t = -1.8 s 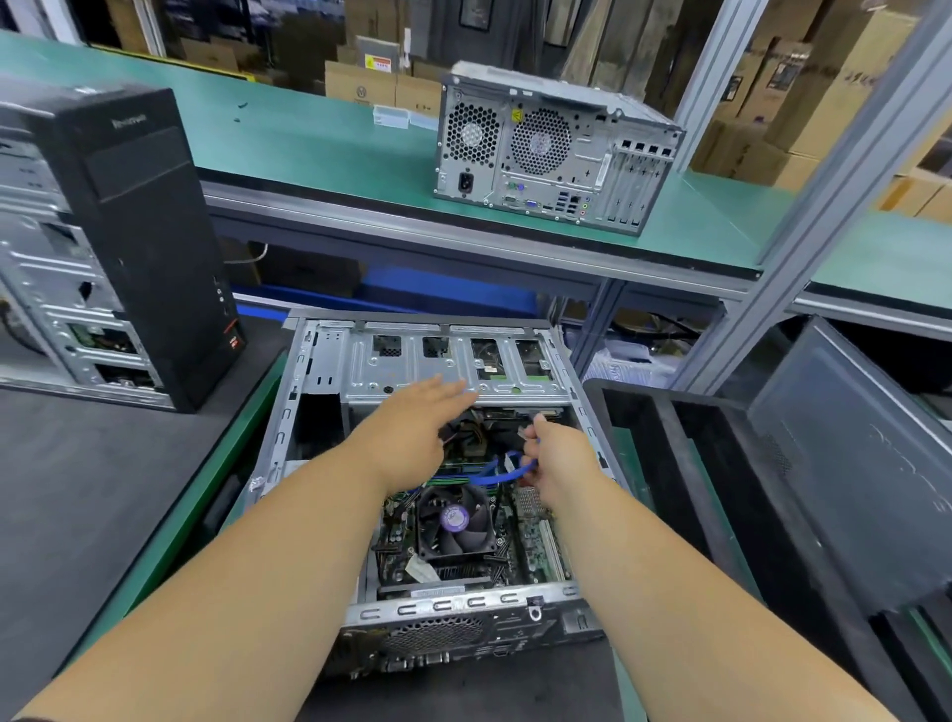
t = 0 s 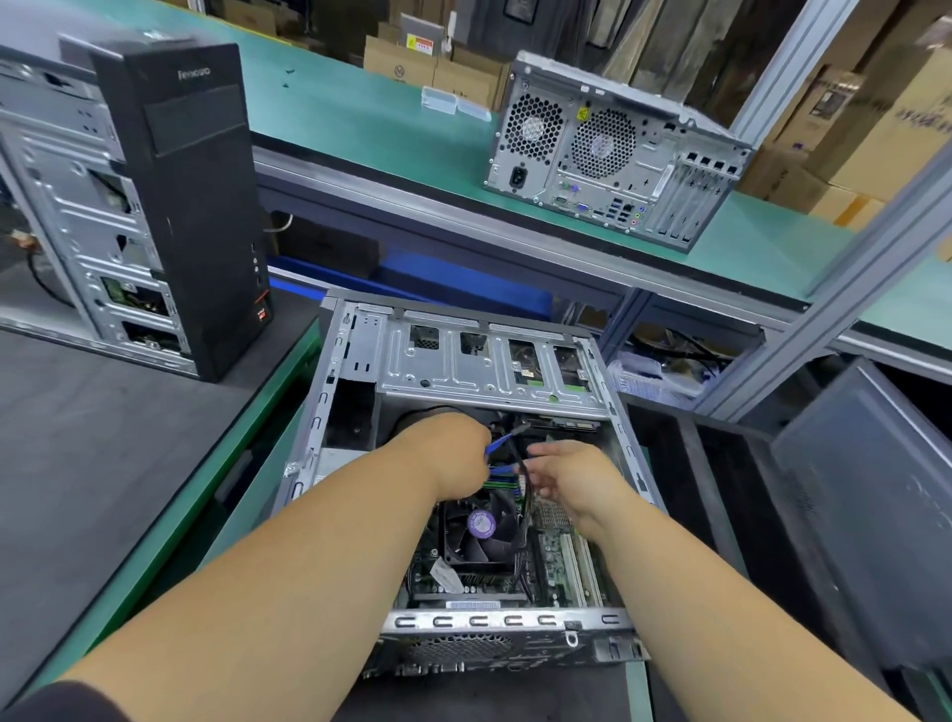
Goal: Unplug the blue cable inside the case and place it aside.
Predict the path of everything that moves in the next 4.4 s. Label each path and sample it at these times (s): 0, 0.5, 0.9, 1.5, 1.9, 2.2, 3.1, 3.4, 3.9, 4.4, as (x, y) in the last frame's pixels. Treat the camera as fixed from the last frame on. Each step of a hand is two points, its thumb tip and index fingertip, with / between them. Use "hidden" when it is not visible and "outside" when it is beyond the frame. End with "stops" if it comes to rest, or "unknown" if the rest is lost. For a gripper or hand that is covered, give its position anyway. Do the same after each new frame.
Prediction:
blue SATA cable: (498, 447) (480, 415) (507, 411) (520, 522) (512, 482) (505, 460) (544, 443) (547, 446) (519, 420) (476, 431)
left hand: (480, 458)/(471, 465) (469, 427)/(456, 437) (499, 418)/(491, 432) (516, 504)/(489, 502) (496, 453)/(473, 470) (473, 398)/(464, 427) (476, 443)/(496, 377) (472, 435)/(499, 374) (476, 435)/(498, 376) (449, 337)/(474, 382)
right hand: (529, 469)/(525, 456) (508, 483)/(500, 474) (479, 501)/(466, 488) (539, 456)/(538, 474) (554, 473)/(555, 482) (559, 470)/(561, 462) (557, 494)/(553, 496) (537, 478)/(551, 496) (531, 465)/(545, 481) (551, 442)/(581, 471)

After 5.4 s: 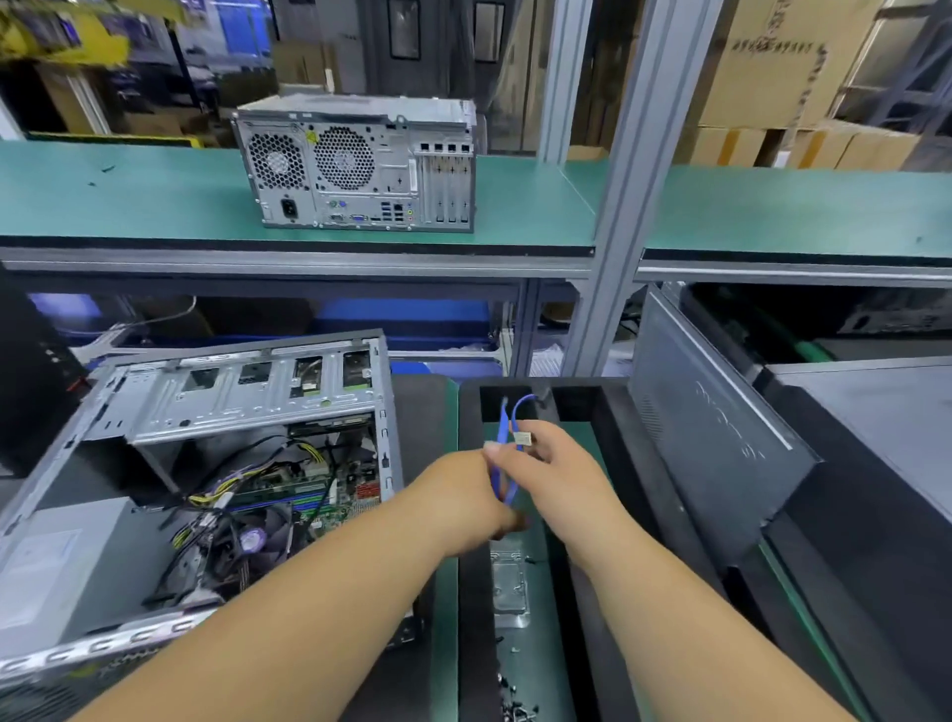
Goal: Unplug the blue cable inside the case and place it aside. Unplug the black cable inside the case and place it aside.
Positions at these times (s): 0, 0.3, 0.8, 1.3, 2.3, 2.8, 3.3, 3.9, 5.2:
blue SATA cable: (504, 447) (528, 469) hidden hidden (488, 458) stops
left hand: (526, 516)/(521, 498) (494, 476)/(480, 461) (354, 481)/(367, 475) (200, 513)/(207, 499) (286, 468)/(282, 468) (295, 446)/(299, 447) (294, 442)/(302, 433) (292, 462)/(300, 460) (246, 464)/(240, 473)
right hand: (487, 445)/(502, 425) (518, 450)/(526, 446) (495, 454)/(489, 444) (355, 432)/(335, 434) (336, 467)/(346, 465) (339, 460)/(347, 457) (336, 453)/(335, 450) (336, 469)/(341, 470) (310, 459)/(335, 481)

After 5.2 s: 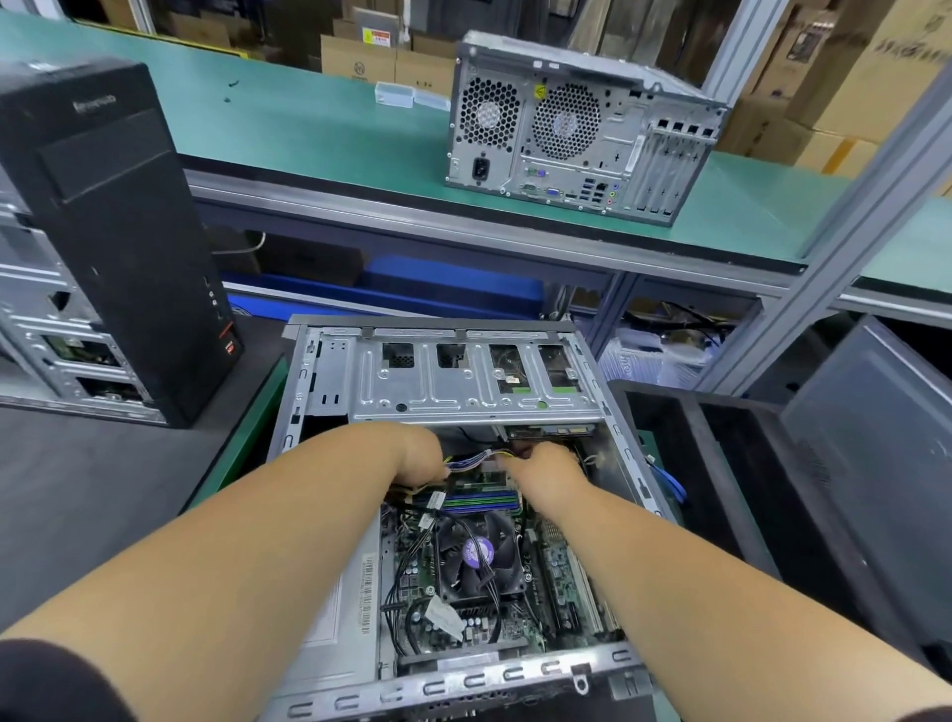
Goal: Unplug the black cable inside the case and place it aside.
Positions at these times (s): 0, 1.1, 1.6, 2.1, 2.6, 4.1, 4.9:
black cable with white label: (469, 462) (441, 460) (441, 462) (443, 463) (448, 460) (451, 464) (453, 476)
left hand: (449, 458)/(425, 462) (405, 454)/(403, 455) (419, 484)/(403, 457) (431, 476)/(409, 456) (440, 473)/(425, 453) (396, 463)/(391, 467) (426, 480)/(415, 468)
right hand: (500, 458)/(524, 484) (484, 461)/(484, 444) (453, 469)/(473, 433) (465, 464)/(474, 441) (460, 462)/(472, 436) (480, 460)/(478, 447) (466, 471)/(484, 470)

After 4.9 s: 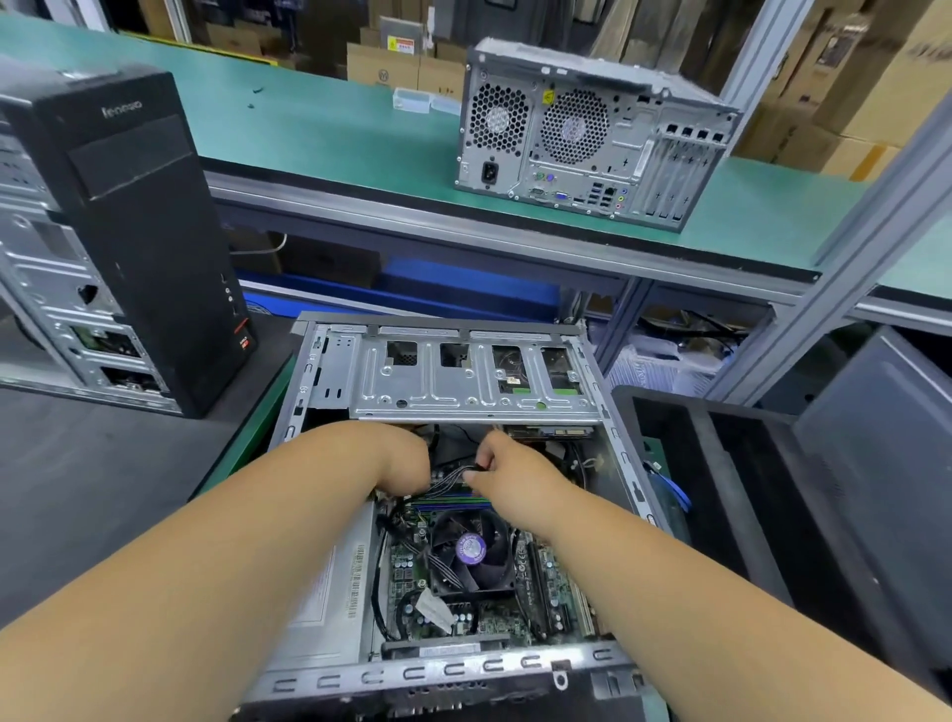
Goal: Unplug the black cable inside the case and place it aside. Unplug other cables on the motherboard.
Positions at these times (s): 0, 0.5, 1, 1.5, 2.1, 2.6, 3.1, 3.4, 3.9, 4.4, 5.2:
black cable with white label: (451, 473) (497, 434) (531, 410) (504, 401) (596, 358) (805, 361) (831, 422) (736, 502) (743, 504) stops
black front-panel cable: hidden hidden hidden hidden hidden hidden hidden hidden (528, 504) (528, 504) (517, 486)
left hand: (423, 476)/(414, 465) (484, 504)/(488, 480) (471, 497)/(478, 488) (460, 432)/(471, 447) (576, 392)/(581, 411) (809, 399)/(829, 363) (780, 417)/(795, 402) (704, 442)/(741, 449) (583, 472)/(624, 480) (478, 485)/(495, 478) (439, 463)/(446, 465)
right hand: (463, 469)/(481, 468) (557, 423)/(557, 436) (650, 403)/(636, 417) (609, 473)/(598, 475) (673, 474)/(666, 460) (937, 443)/(912, 456) (924, 469)/(931, 501) (796, 512)/(789, 516) (748, 502)/(740, 504) (660, 444)/(643, 446) (542, 519)/(526, 519)

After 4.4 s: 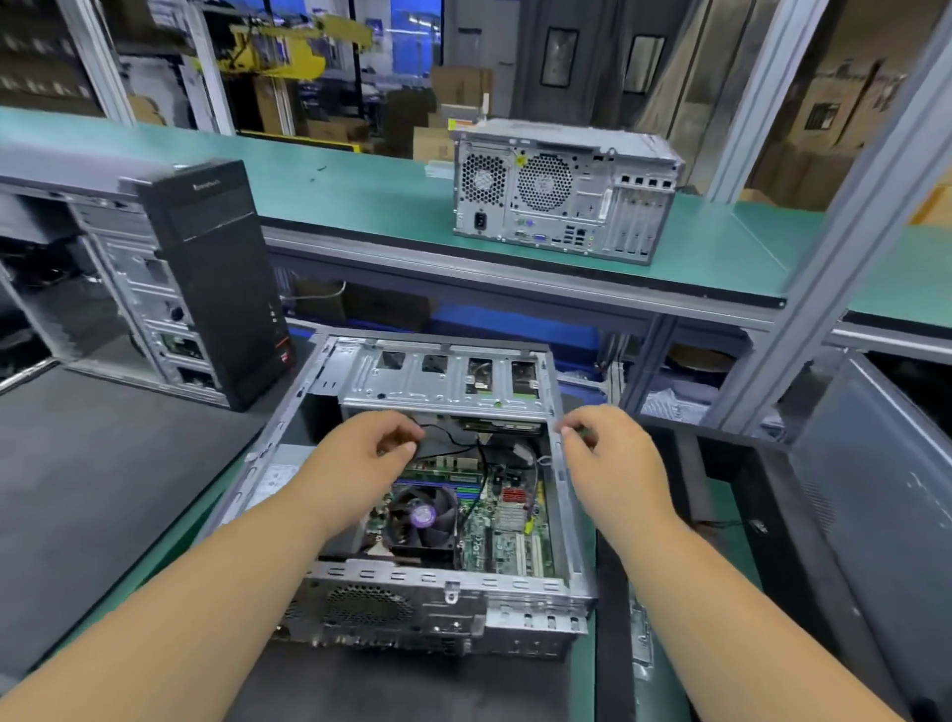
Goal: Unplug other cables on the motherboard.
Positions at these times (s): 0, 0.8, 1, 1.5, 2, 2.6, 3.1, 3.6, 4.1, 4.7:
black front-panel cable: (480, 484) (473, 472) (471, 470) (469, 498) (477, 494) (479, 507) (475, 528) (463, 545) (460, 546) (456, 512)
left hand: (412, 445)/(425, 441) (397, 437)/(404, 441) (396, 439)/(402, 447) (398, 442)/(397, 454) (398, 442)/(397, 456) (463, 533)/(483, 504) (469, 506)/(455, 506) (455, 511)/(439, 507) (454, 515)/(436, 508) (468, 504)/(451, 505)
right hand: (568, 425)/(555, 426) (485, 496)/(477, 499) (481, 490)/(472, 496) (451, 572)/(472, 574) (472, 521)/(488, 516) (479, 533)/(487, 536) (483, 567)/(492, 577) (490, 579)/(499, 588) (493, 578)/(501, 585) (447, 547)/(459, 556)

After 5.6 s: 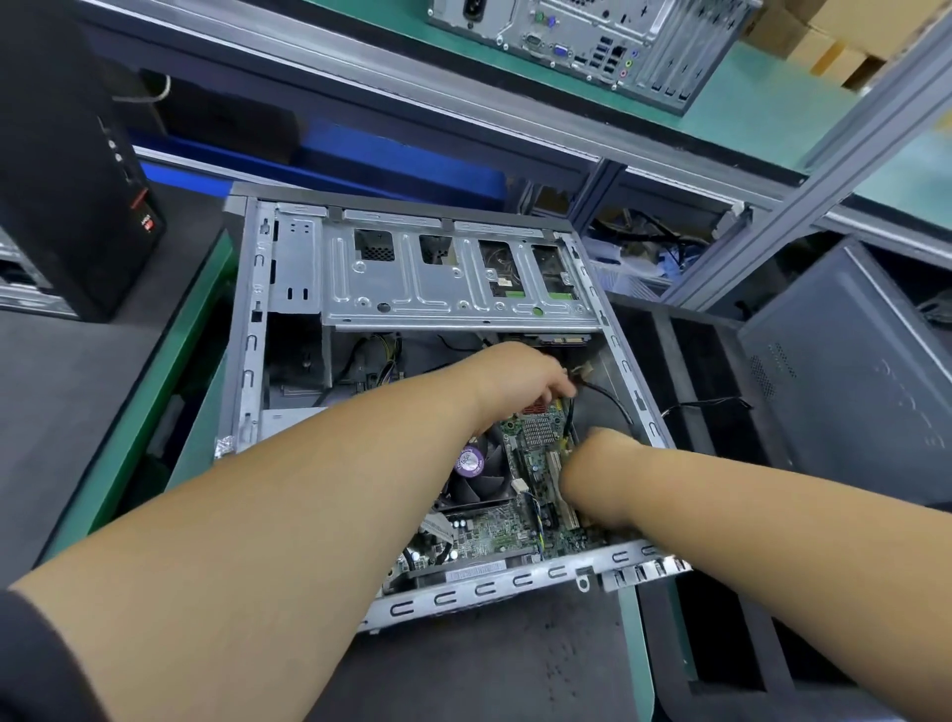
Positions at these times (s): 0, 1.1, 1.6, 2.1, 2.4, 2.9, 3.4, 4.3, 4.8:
black front-panel cable: (602, 393) (599, 387) (545, 380) (529, 380) stops
left hand: (560, 383)/(564, 390) (481, 392)/(485, 400) (476, 380)/(477, 393) (451, 401)/(447, 408) (413, 388)/(419, 388) (414, 384)/(412, 393) (409, 385)/(408, 397) (401, 385)/(407, 400) (374, 362)/(370, 381)
right hand: (597, 497)/(593, 499) (579, 504)/(591, 508) (539, 435)/(543, 438) (534, 515)/(536, 507) (470, 515)/(438, 519) (457, 533)/(441, 538) (409, 526)/(392, 527) (422, 540)/(422, 543) (423, 477)/(420, 497)

